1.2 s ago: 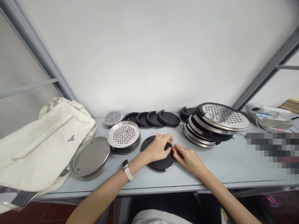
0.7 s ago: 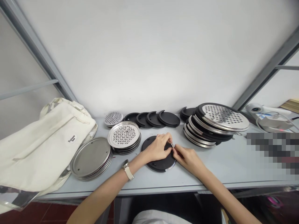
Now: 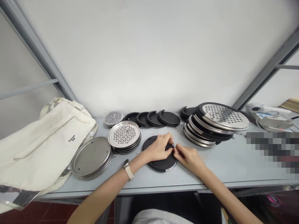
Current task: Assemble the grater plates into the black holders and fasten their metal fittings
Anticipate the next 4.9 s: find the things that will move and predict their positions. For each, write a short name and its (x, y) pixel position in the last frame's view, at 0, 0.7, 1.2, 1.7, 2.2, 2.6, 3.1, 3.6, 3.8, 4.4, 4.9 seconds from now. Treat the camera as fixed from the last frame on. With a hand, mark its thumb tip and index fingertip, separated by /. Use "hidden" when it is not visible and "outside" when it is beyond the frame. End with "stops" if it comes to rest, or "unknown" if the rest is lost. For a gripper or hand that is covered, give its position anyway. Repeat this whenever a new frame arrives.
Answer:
right hand: (175, 150)/(178, 155) (180, 146)/(183, 152) (174, 149)/(175, 152) (175, 149)/(176, 153) (175, 149)/(176, 154) (174, 149)/(176, 153) (175, 148)/(175, 151) (175, 149)/(175, 151) (175, 148)/(173, 149) (174, 149)/(173, 151) (175, 150)/(175, 153)

